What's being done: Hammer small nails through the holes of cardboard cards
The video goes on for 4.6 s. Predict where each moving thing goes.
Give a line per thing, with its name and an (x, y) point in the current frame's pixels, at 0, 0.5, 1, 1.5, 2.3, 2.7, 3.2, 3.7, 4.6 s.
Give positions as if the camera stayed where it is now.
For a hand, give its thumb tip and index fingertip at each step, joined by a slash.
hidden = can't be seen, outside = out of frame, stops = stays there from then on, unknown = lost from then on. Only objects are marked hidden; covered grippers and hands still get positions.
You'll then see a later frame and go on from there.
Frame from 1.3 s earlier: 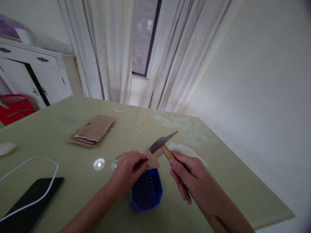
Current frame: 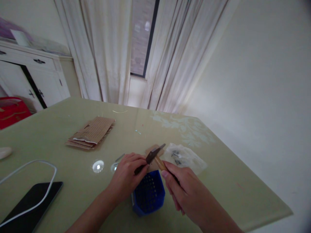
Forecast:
hammer with wooden handle: (173, 181) (174, 183) (177, 174) (173, 172) (167, 178) (166, 178) (171, 176) (183, 179) (179, 181)
small steel nail: hidden hidden hidden (121, 157) (145, 163) (147, 163) (149, 162) (150, 162) (151, 163)
left hand: (147, 165)/(149, 168) (148, 170)/(151, 154) (146, 164)/(145, 150) (119, 162)/(119, 165) (146, 162)/(147, 163) (146, 163)/(148, 162) (147, 163)/(150, 163) (148, 163)/(152, 164) (149, 164)/(153, 166)
right hand: (160, 170)/(161, 183) (159, 173)/(158, 184) (163, 150)/(163, 159) (164, 151)/(157, 153) (151, 165)/(150, 162) (151, 166)/(149, 161) (161, 154)/(160, 163) (170, 166)/(177, 185) (165, 168)/(167, 183)

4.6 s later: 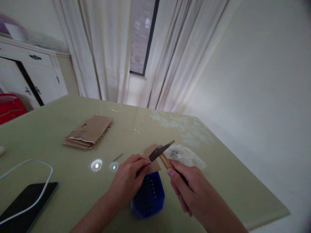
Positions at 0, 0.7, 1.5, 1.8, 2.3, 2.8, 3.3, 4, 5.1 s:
hammer with wooden handle: (178, 183) (170, 186) (172, 172) (170, 173) (169, 176) (166, 178) (166, 178) (169, 177) (183, 182)
small steel nail: hidden hidden hidden (119, 157) (121, 149) (144, 161) (146, 164) (147, 164) (151, 165)
left hand: (148, 164)/(152, 166) (148, 170)/(151, 160) (128, 152)/(128, 151) (116, 158)/(113, 160) (120, 152)/(120, 152) (145, 164)/(145, 164) (147, 166)/(148, 167) (147, 165)/(149, 167) (149, 169)/(152, 170)
right hand: (164, 169)/(166, 184) (159, 174)/(162, 188) (161, 150)/(156, 150) (159, 153)/(153, 154) (157, 155)/(152, 155) (152, 160)/(151, 161) (152, 161)/(149, 161) (158, 153)/(155, 161) (168, 169)/(173, 186)

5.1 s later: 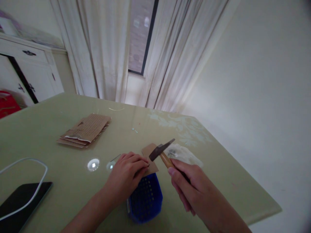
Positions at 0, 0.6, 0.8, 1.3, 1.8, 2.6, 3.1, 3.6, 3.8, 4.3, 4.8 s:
hammer with wooden handle: (180, 181) (173, 184) (168, 184) (170, 171) (170, 174) (167, 178) (167, 178) (174, 177) (183, 178) (190, 182) (188, 184)
small steel nail: (115, 158) (115, 158) (115, 158) (119, 153) (122, 148) (145, 161) (146, 162) (148, 161) (150, 161) (151, 163) (151, 164)
left hand: (146, 168)/(149, 170) (144, 171)/(149, 158) (144, 171)/(148, 157) (121, 154)/(120, 154) (122, 150)/(122, 150) (146, 162)/(147, 164) (147, 163)/(147, 164) (148, 163)/(150, 163) (148, 162)/(151, 163) (148, 164)/(153, 166) (149, 167)/(153, 168)
right hand: (165, 168)/(169, 185) (158, 176)/(158, 188) (158, 174)/(161, 187) (160, 153)/(155, 155) (159, 154)/(155, 159) (152, 161)/(148, 160) (152, 161)/(148, 162) (162, 154)/(158, 156) (167, 157)/(169, 167) (169, 165)/(174, 181) (168, 168)/(175, 183)

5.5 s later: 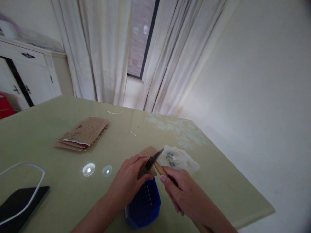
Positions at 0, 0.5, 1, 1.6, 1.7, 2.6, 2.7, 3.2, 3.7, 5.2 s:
hammer with wooden handle: (173, 186) (169, 173) (162, 181) (159, 182) (160, 181) (162, 177) stops
small perforated cardboard card: (144, 171) (140, 172) (139, 173) (136, 173) (136, 172) (142, 168) (145, 164) (146, 160) (155, 171) (157, 180)
left hand: (146, 174)/(150, 160) (136, 155)/(135, 155) (141, 161)/(138, 167) (142, 166)/(137, 173) (141, 164)/(137, 173) (133, 151)/(135, 153) (130, 151)/(134, 151) (138, 163)/(141, 162) (143, 170)/(146, 171) (149, 176)/(153, 178)
right hand: (160, 176)/(162, 188) (156, 149)/(157, 156) (153, 160)/(151, 155) (153, 165)/(150, 159) (152, 163)/(150, 158) (151, 162)/(149, 160) (154, 160)/(151, 158) (154, 168)/(150, 154) (155, 178)/(153, 167) (153, 175)/(149, 173)

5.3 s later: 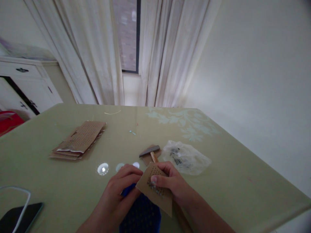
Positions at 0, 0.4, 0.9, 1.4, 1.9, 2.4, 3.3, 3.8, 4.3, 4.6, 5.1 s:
small perforated cardboard card: (155, 188) (152, 186) (158, 173) (160, 170) (156, 186) (157, 185) (152, 191) (144, 205) (159, 178) (158, 172) (158, 171)
small steel nail: hidden (148, 190) (128, 169) (118, 158) (124, 168) (124, 168) (124, 168) (124, 168) (124, 168) hidden hidden
small steel nail: hidden hidden hidden hidden hidden (145, 182) (149, 193) (125, 175) (109, 162) (126, 166) (122, 181)
right hand: (151, 179)/(148, 176) (148, 184)/(145, 181) (156, 165)/(152, 163) (159, 163)/(154, 159) (156, 177)/(147, 172) (156, 175)/(149, 172) (148, 181)/(145, 181) (144, 208)/(152, 211) (158, 168)/(153, 167) (158, 161)/(154, 159) (158, 160)/(154, 158)

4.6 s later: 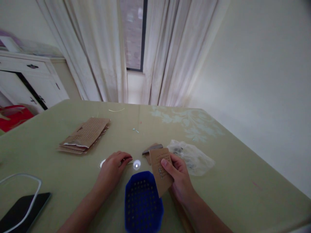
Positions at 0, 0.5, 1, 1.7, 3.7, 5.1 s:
small perforated cardboard card: (162, 170) (162, 169) (162, 169) (164, 168) (161, 171) (159, 186)
small steel nail: (129, 162) (125, 177) (123, 170) (121, 160) stops
left hand: (131, 157)/(132, 160) (129, 163)/(131, 163) (126, 178)/(128, 175) (125, 156)/(124, 160) (127, 192)/(133, 189) (146, 187)/(145, 199)
right hand: (162, 159)/(158, 157) (162, 158)/(157, 156) (162, 158)/(158, 156) (165, 159)/(160, 156) (162, 168)/(158, 161) (160, 188)/(153, 171)

